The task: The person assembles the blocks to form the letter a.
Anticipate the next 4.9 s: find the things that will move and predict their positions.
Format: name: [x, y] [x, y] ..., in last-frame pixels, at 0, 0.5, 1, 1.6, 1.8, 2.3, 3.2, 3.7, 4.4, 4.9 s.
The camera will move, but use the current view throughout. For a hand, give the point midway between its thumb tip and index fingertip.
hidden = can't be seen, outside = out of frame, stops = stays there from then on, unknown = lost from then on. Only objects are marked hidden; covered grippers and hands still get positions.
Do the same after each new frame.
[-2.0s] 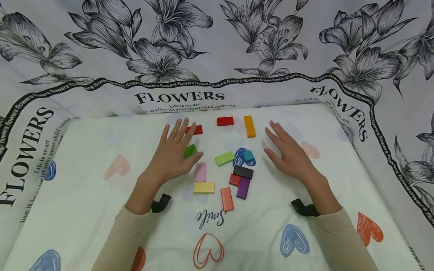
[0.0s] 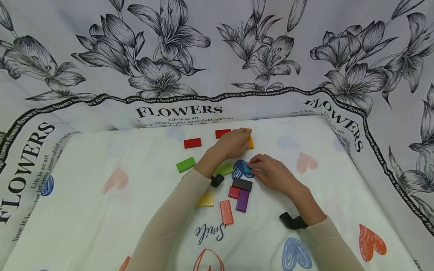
small teal block: [247, 169] [248, 169] [248, 166] [248, 159] stops
left hand: [246, 137] [247, 140] [243, 146] [243, 145] [243, 146] [242, 145] [235, 140] [218, 132] [215, 133] [218, 135]
right hand: [245, 170] [246, 171] [246, 167] [245, 160] [243, 161] [243, 160] [245, 151] [238, 157] stops

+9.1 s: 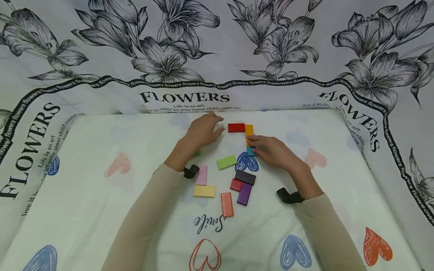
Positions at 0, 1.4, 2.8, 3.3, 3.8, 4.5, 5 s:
red rectangular block: hidden [197, 132] [217, 129] stops
left hand: [218, 125] [189, 132] [209, 130] stops

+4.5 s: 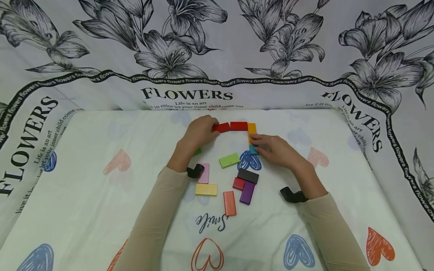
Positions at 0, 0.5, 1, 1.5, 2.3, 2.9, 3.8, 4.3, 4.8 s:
black rectangular block: [248, 176] [248, 176] [248, 176] [248, 176] [248, 176] [248, 176] [256, 175] [259, 171] [258, 166]
left hand: [214, 130] [214, 129] [214, 124] [216, 136] [221, 152] [234, 167] [251, 177] [254, 175] [253, 171]

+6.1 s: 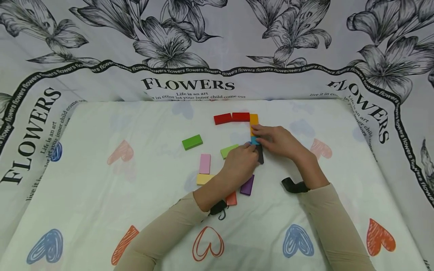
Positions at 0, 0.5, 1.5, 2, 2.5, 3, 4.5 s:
light green block: [229, 151] [229, 151] [229, 150] [230, 151] [231, 150] [234, 149] [241, 138]
left hand: [253, 160] [253, 158] [224, 153] [222, 155] [221, 155] [223, 152] [232, 140]

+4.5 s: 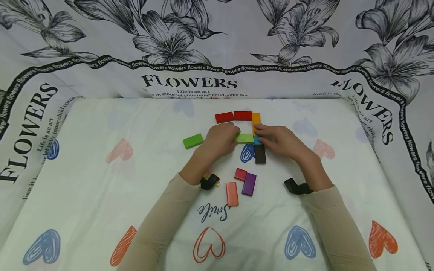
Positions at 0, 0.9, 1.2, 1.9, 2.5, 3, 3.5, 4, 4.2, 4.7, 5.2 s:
left hand: [234, 140] [235, 140] [234, 141] [235, 141] [235, 141] [222, 139] [200, 138] [188, 140] [186, 141] [183, 143] [190, 142]

